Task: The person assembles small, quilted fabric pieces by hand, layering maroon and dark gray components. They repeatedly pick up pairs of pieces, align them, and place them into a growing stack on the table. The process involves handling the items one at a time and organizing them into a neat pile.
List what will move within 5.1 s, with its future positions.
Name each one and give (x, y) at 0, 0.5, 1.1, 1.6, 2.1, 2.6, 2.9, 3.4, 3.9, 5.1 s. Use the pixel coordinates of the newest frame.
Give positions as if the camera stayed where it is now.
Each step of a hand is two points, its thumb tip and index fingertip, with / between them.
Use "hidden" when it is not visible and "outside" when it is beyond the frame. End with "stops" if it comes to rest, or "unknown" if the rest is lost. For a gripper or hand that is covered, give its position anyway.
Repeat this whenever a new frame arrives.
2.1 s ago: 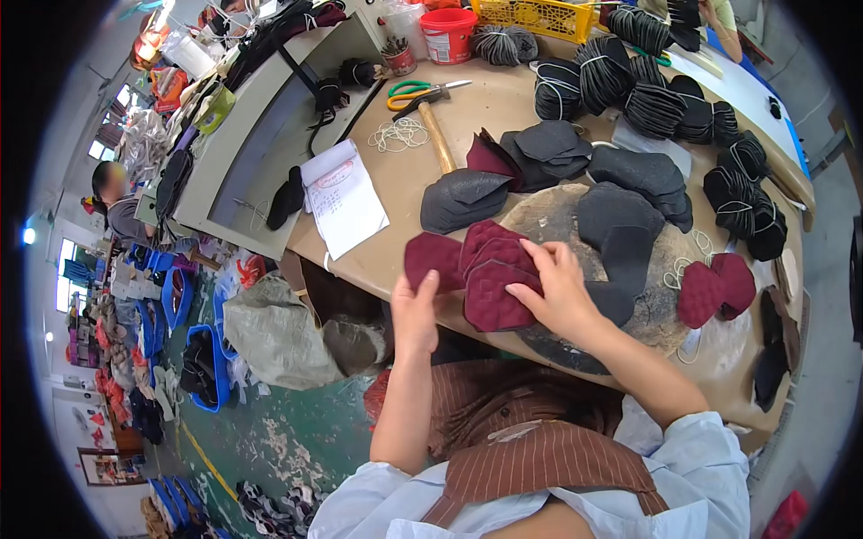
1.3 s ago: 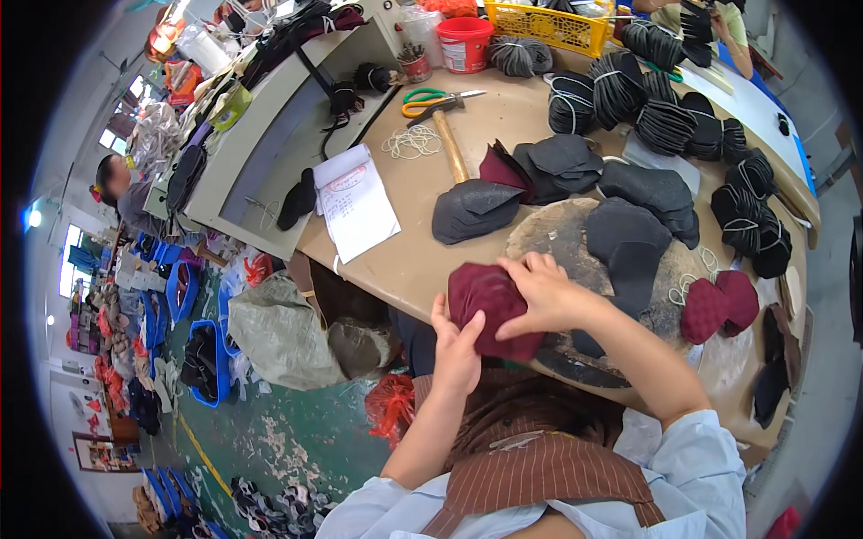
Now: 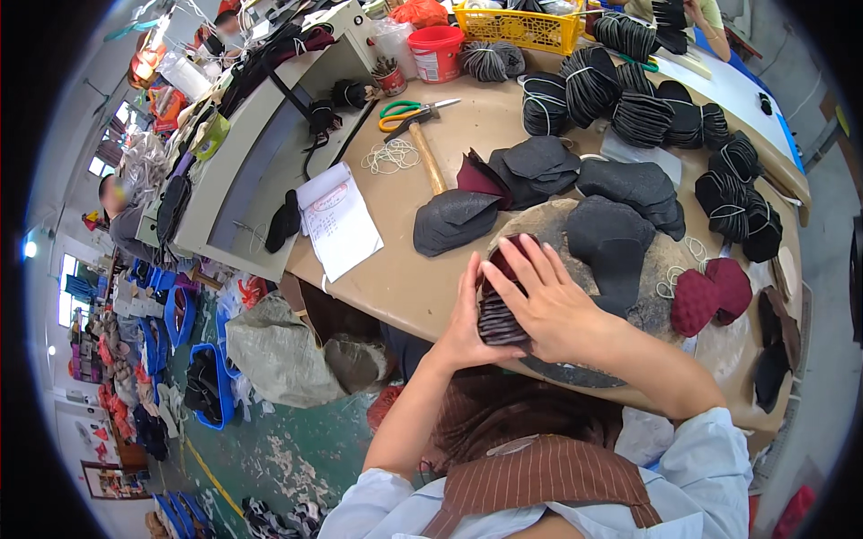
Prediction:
thick stack of maroon quilted pieces: (502, 299) (515, 298) (514, 293) (517, 294) (511, 299) (510, 299) (509, 299) (489, 287) (407, 295) (431, 292)
maroon quilted piece: (693, 302) (693, 302) (693, 302) (693, 302) (693, 302) (693, 302) (693, 302) (693, 302) (721, 300) (598, 402)
left hand: (521, 357)/(474, 257) (541, 337)/(480, 255) (526, 335)/(468, 261) (524, 332)/(468, 262) (522, 336)/(471, 265) (524, 339)/(470, 266) (521, 338)/(469, 265) (495, 311)/(462, 269) (400, 285)/(371, 275) (579, 427)/(579, 379)
right hand: (525, 341)/(489, 265) (538, 317)/(520, 247) (548, 357)/(554, 296) (543, 363)/(546, 325) (531, 353)/(545, 292) (534, 346)/(536, 304) (526, 344)/(541, 284) (541, 329)/(563, 271) (706, 328)/(738, 317) (617, 395)/(618, 378)

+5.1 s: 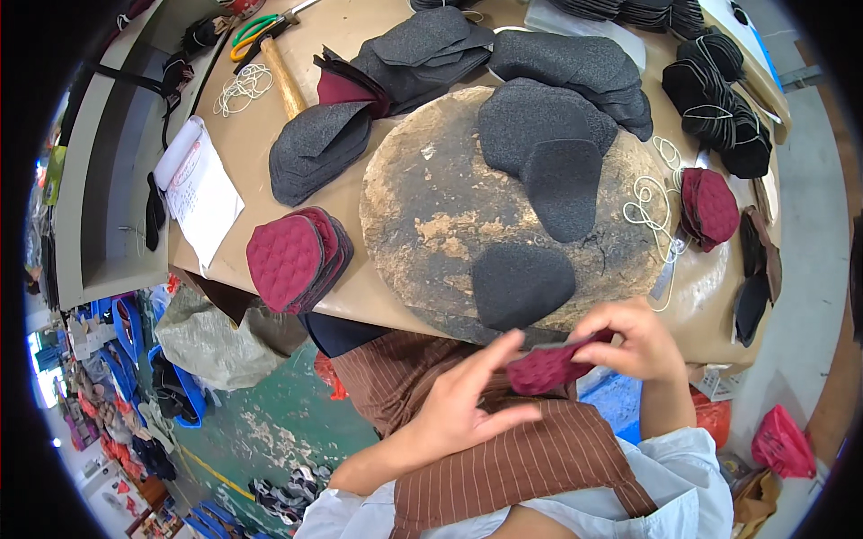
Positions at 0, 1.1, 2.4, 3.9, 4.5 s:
loose pile of maroon quilted pieces: (709, 206) (704, 212) (701, 257) (677, 250) (671, 251)
maroon quilted piece: (550, 367) (702, 226) (699, 293) (673, 292) (674, 307)
left hand: (529, 403)/(520, 345) (565, 287)/(574, 263) (687, 228)/(695, 227) (664, 207)/(658, 205) (644, 273)/(659, 257)
right hand: (575, 360)/(574, 338) (714, 237)/(723, 227) (710, 284)/(721, 274) (690, 290)/(703, 278) (688, 299)/(700, 291)

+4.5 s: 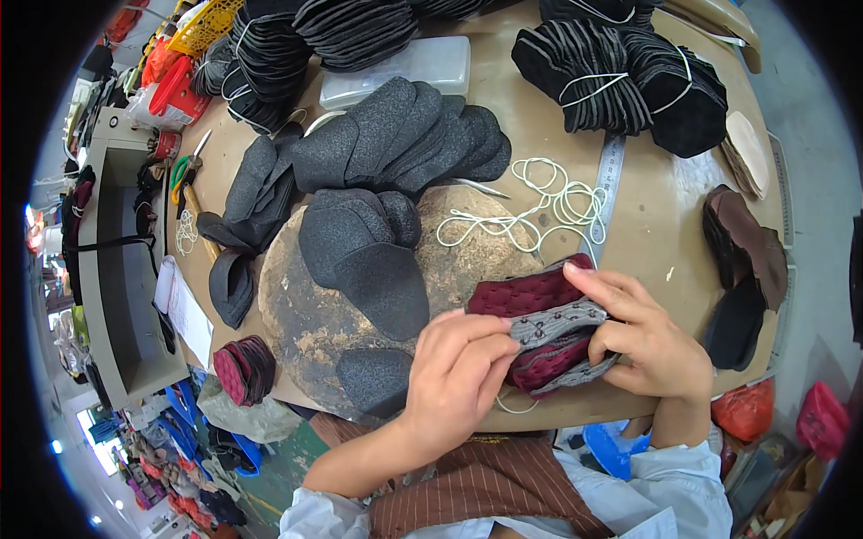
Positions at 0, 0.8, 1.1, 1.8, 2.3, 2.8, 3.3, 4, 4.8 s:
maroon quilted piece: (577, 375) (581, 385) (580, 384) (585, 384) (585, 386) (611, 391) (648, 336) (400, 376) (404, 371)
left hand: (507, 353)/(510, 340) (506, 355)/(514, 345) (489, 310)/(477, 283) (538, 376)/(534, 339) (540, 389)/(543, 364) (533, 396)/(534, 371) (450, 442)/(447, 429) (430, 431)/(400, 404) (426, 439)/(388, 412)
right hand: (602, 361)/(611, 355) (612, 368)/(614, 365) (607, 365)/(610, 360) (613, 371)/(617, 360) (609, 374)/(614, 361) (632, 380)/(634, 376) (653, 352)/(656, 339) (406, 369)/(413, 358) (407, 366)/(414, 353)

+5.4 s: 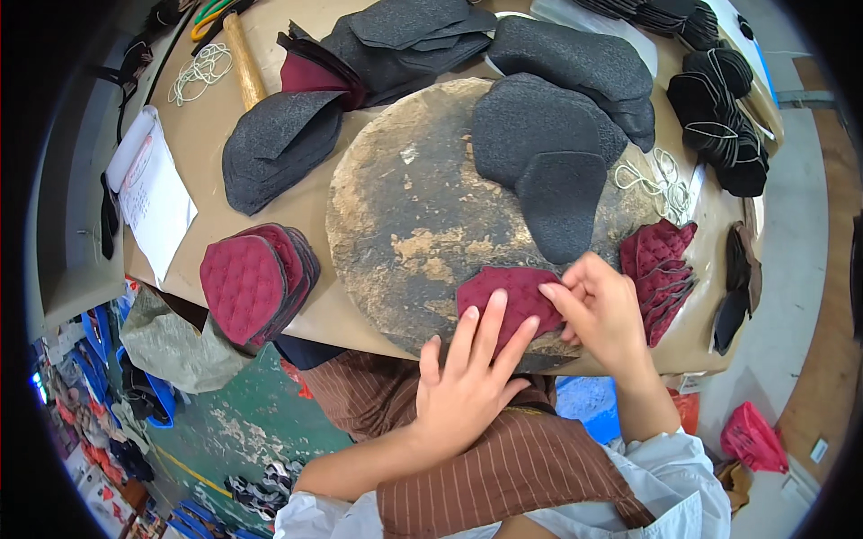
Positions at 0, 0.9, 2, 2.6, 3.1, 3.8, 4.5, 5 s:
maroon quilted piece: (510, 302) (512, 309) (512, 339) (517, 370) (528, 364) (501, 327) (486, 339) (235, 265)
left hand: (520, 381)/(528, 318) (487, 302)/(471, 255) (488, 349)/(467, 337) (491, 362)/(469, 360) (388, 340)/(383, 284) (464, 364)/(476, 345) (428, 351)/(447, 339) (173, 326)/(195, 287)
right hand: (548, 294)/(564, 295) (543, 304)/(538, 276) (538, 329)/(535, 313) (553, 350)/(555, 341) (559, 334)/(565, 334) (543, 316)/(546, 307) (516, 350)/(532, 338) (246, 241)/(274, 222)

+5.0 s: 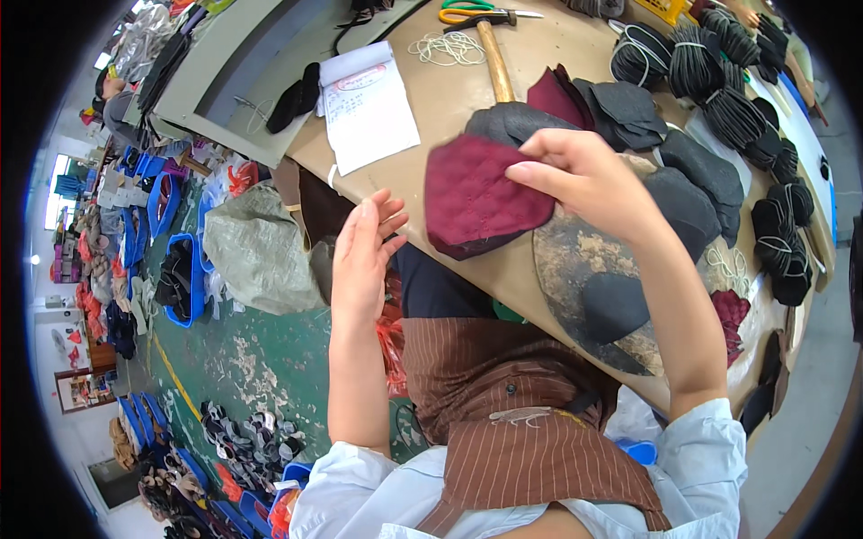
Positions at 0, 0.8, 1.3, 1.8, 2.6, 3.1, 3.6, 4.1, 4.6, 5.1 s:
thick stack of maroon quilted pieces: (475, 240) (478, 243) (369, 139) (359, 128) (371, 123) stops
maroon quilted piece: (485, 189) (487, 212) (545, 233) (545, 239) (550, 294) (530, 277) (488, 225) stops
dark gray fabric piece: (615, 306) (615, 306) (615, 306) (615, 306) (661, 206) (689, 236) stops
bunch of gray and maroon pieces: (558, 98) (558, 98) (558, 98) (558, 98) (558, 98) (609, 76) (611, 313) (607, 299) stops
maroon quilted piece: hidden hidden hidden hidden hidden hidden hidden (705, 370) (731, 383) (615, 330)
left hand: (365, 206)/(388, 196) (468, 204)/(447, 193) (352, 124)/(362, 122) (344, 114)/(310, 112) (506, 306)/(554, 285) (486, 294)/(517, 263) (521, 310)/(556, 273) (571, 371)/(596, 340) (562, 384)/(585, 347) (556, 376)/(585, 351)
right hand: (519, 176)/(528, 179) (511, 209)/(526, 195) (569, 225)/(572, 211) (565, 236)/(566, 215) (654, 177)/(671, 152) (633, 98)/(633, 81) (619, 346)/(620, 329) (704, 378)/(743, 347) (744, 391)/(748, 379) (634, 325)/(636, 314)

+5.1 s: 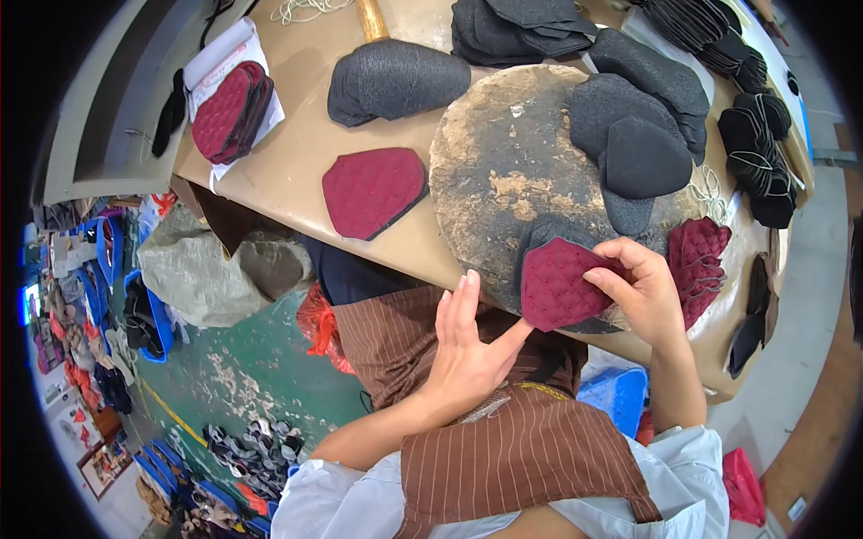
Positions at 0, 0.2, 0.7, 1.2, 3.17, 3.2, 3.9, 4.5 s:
maroon quilted piece: (566, 283) (568, 282) (565, 281) (584, 270) (385, 201) stops
left hand: (507, 341)/(534, 312) (503, 347)/(526, 318) (515, 363)/(531, 341) (494, 311)/(498, 269) (508, 340)/(529, 313) (507, 341)/(528, 314) (538, 348)/(557, 308) (565, 338)/(572, 276)
right hand: (591, 274)/(591, 260) (592, 273)/(593, 259) (589, 272)/(593, 257) (617, 265)/(635, 260) (590, 270)/(592, 264) (590, 271)/(592, 264) (588, 269)/(593, 265) (603, 277)/(622, 267)

